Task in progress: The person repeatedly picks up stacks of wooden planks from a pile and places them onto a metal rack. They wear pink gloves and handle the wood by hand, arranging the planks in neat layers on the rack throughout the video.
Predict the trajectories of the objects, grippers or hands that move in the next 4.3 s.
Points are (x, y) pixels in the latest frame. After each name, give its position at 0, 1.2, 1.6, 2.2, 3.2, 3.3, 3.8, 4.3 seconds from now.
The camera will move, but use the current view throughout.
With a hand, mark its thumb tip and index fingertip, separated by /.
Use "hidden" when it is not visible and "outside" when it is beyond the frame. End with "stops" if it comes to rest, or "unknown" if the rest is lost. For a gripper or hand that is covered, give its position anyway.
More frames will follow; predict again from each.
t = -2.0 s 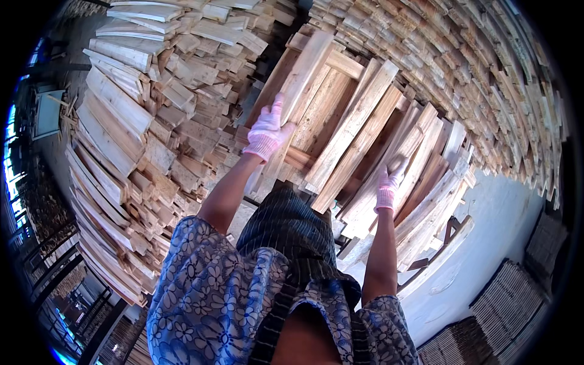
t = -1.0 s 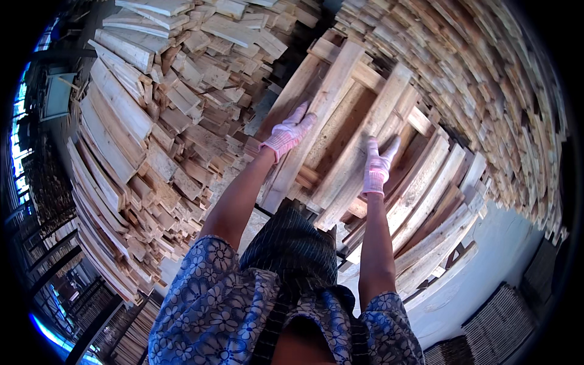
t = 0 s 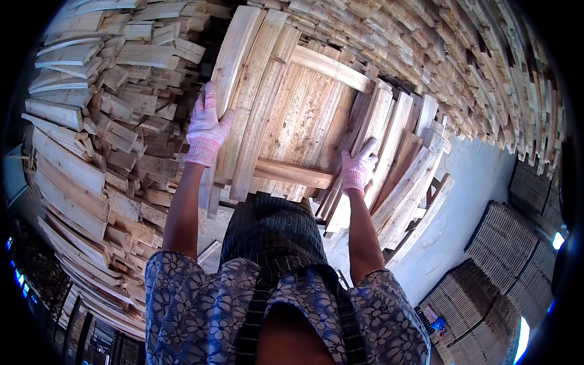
smooth light wooden plank: (363, 153) (280, 117) (292, 120) hidden (286, 118) stops
long thin wooden plank: hidden (187, 164) (176, 165) (307, 130) (322, 132) (323, 133) (328, 131) (300, 113)
cream wooden plank: hidden (382, 158) (382, 158) (382, 158) (382, 158) (382, 158) (382, 158) (324, 120)
greyish wooden plank: hidden (398, 187) (398, 187) (401, 197) (409, 193) (402, 189) (355, 153) (344, 138)
left hand: (231, 112)/(208, 83) (208, 120)/(206, 129) (202, 119)/(201, 129) (310, 146)/(303, 99) (333, 138)/(311, 101) (333, 138)/(311, 102) (336, 139)/(313, 106) (311, 122)/(299, 96)
right hand: (345, 154)/(376, 142) (269, 106)/(300, 90) (295, 106)/(310, 91) (379, 189)/(412, 188) (395, 180)/(414, 161) (388, 171)/(410, 151) (340, 126)/(349, 113) (333, 110)/(346, 97)

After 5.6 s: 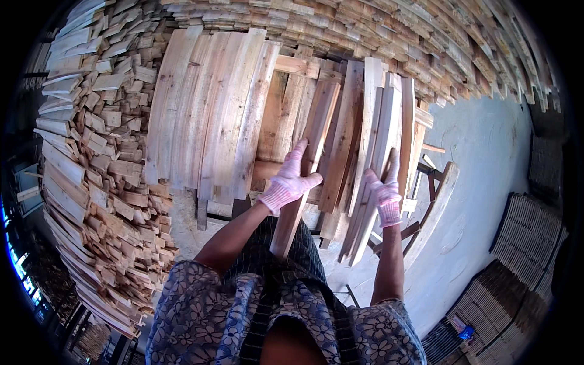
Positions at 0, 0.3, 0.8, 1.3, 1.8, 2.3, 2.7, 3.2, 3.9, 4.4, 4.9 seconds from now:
reddish brown wooden plank: (306, 166) (203, 142) (147, 138) hidden hidden hidden hidden hidden hidden hidden hidden
knotty light wooden plank: (380, 169) (304, 117) (277, 134) (304, 133) (289, 125) (289, 125) hidden hidden hidden hidden hidden
bunch of narrow wooden planks: hidden hidden hidden hidden (344, 138) (356, 151) (282, 132) (237, 117) (223, 131) (222, 123) (224, 125)
short whitish wooden plank: hidden hidden hidden hidden (378, 138) (422, 149) (418, 162) (401, 158) (291, 129) (357, 159) hidden
knotty pinkish wooden plank: hidden hidden hidden hidden hidden hidden (359, 169) (359, 169) (359, 169) (337, 149) (309, 126)
left hand: (318, 178)/(303, 140) (224, 133)/(201, 109) (176, 170)/(159, 151) (49, 111)/(50, 95) (340, 156)/(323, 132) (365, 170)/(339, 151) (284, 152)/(265, 123) (248, 137)/(222, 111) (231, 160)/(215, 132) (230, 137)/(216, 112) (234, 137)/(221, 106)
right hand: (369, 172)/(394, 150) (293, 110)/(323, 92) (278, 103)/(307, 89) (311, 114)/(322, 102) (364, 158)/(391, 150) (407, 169)/(428, 156) (403, 176)/(423, 159) (387, 172)/(409, 160) (277, 153)/(292, 134) (349, 185)/(363, 167) (297, 142)/(311, 128)

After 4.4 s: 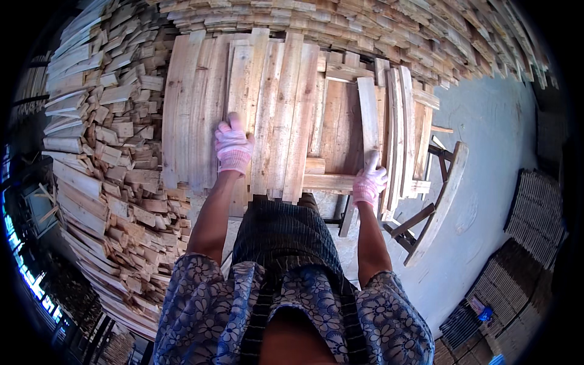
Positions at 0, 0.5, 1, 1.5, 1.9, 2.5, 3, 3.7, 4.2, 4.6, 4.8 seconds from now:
bunch of narrow wooden planks: (237, 123) (240, 124) (262, 130) (262, 130) (265, 129) (265, 126) (265, 128) (272, 154) (239, 218) (243, 192) (240, 193)
narrow grained wooden slat: hidden hidden hidden hidden hidden hidden hidden hidden (260, 130) (260, 89) (236, 42)
knotty pinkish wooden plank: (351, 138) (323, 118) (324, 117) (324, 117) (324, 117) (324, 117) (324, 117) (324, 117) hidden hidden hidden
slim pale wooden plank: (395, 141) (395, 141) (403, 142) (362, 126) (341, 120) (341, 120) (341, 120) (341, 120) hidden hidden hidden
flat pale wooden plank: hidden (384, 128) (384, 128) (384, 128) (384, 128) (387, 130) (353, 126) (353, 126) hidden hidden hidden
left hand: (246, 136)/(230, 113) (250, 135)/(234, 107) (267, 145)/(252, 119) (268, 141)/(251, 117) (269, 144)/(253, 117) (269, 143)/(253, 117) (273, 143)/(254, 121) (275, 143)/(262, 135) (242, 208)/(235, 199) (254, 187)/(256, 182) (256, 188)/(254, 187)
right hand: (364, 172)/(376, 153) (311, 134)/(323, 120) (394, 148)/(411, 132) (347, 130)/(361, 118) (347, 127)/(351, 109) (374, 127)/(382, 111) (377, 124)/(393, 108) (278, 144)/(286, 122) (280, 135)/(263, 117) (282, 99)/(261, 80) (263, 50)/(241, 36)

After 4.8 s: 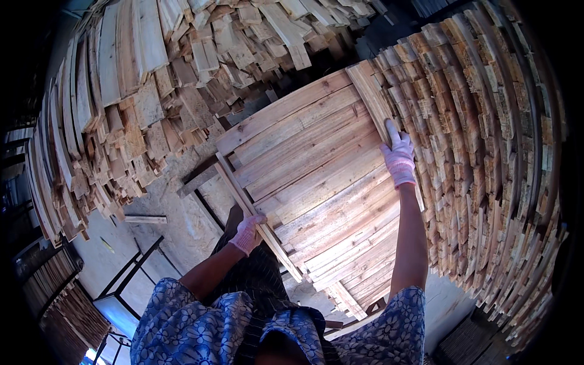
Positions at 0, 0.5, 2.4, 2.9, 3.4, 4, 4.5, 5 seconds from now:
bunch of narrow wooden planks: (257, 217) (255, 217) (269, 219) (269, 212) (151, 231) stops
stack of wooden planks: hidden hidden hidden (70, 118) (71, 121) (74, 113) (76, 147) (101, 147)
left hand: (263, 219)/(261, 215) (269, 223)/(270, 222) (275, 222)/(269, 202) (186, 245)/(182, 238) (63, 138)/(55, 136) (82, 112)/(70, 108) (98, 159)/(79, 148) (91, 208)/(99, 198)
right hand: (385, 147)/(388, 122) (376, 134)/(382, 110) (294, 221)/(302, 199) (298, 214)/(304, 195) (117, 118)/(131, 121) (102, 123)/(111, 117) (133, 172)/(137, 161) (168, 112)/(157, 128)

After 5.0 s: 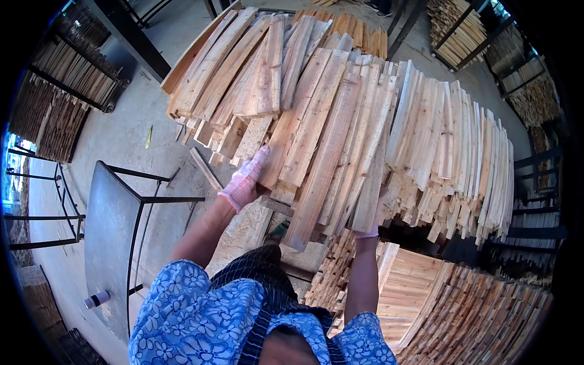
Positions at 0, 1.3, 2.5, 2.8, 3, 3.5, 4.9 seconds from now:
stack of wooden planks: (330, 146) (382, 247) (375, 335) (370, 321) (370, 325) (369, 347) (374, 340)
left hand: (274, 165)/(270, 156) (332, 265)/(333, 250) (367, 321)/(391, 313) (375, 312)/(395, 289) (368, 315)/(387, 302) outside/(335, 359) (366, 327)/(392, 315)
right hand: (380, 194)/(362, 188) (387, 299)/(379, 272) (340, 352)/(346, 362) (324, 359)/(336, 360) outside outside outside

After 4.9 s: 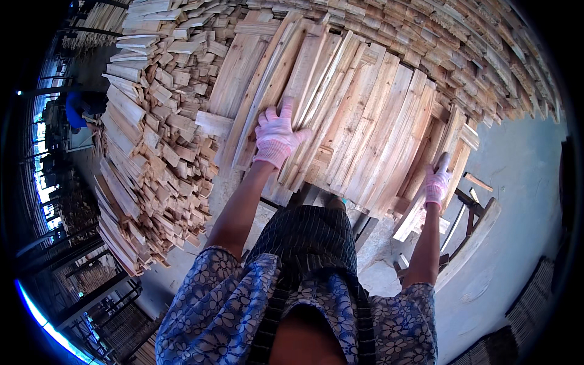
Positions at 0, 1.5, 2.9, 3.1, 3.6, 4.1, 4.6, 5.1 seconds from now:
stack of wooden planks: (338, 114) (396, 145) (401, 151) (403, 150) (393, 153) (380, 140) (390, 148) (402, 151)
left hand: (304, 133)/(282, 98) (427, 184)/(404, 154) (434, 173)/(428, 156) (399, 151)/(391, 132) (367, 137)/(358, 102) (341, 119)/(326, 91) (353, 129)/(339, 103) (377, 157)/(382, 149)
right hand: (425, 160)/(444, 149) (443, 172)/(451, 163) (434, 173)/(451, 171) (424, 164)/(444, 161) (372, 162)/(392, 149) (373, 176)/(391, 159) (395, 175)/(411, 160) (387, 176)/(403, 158)

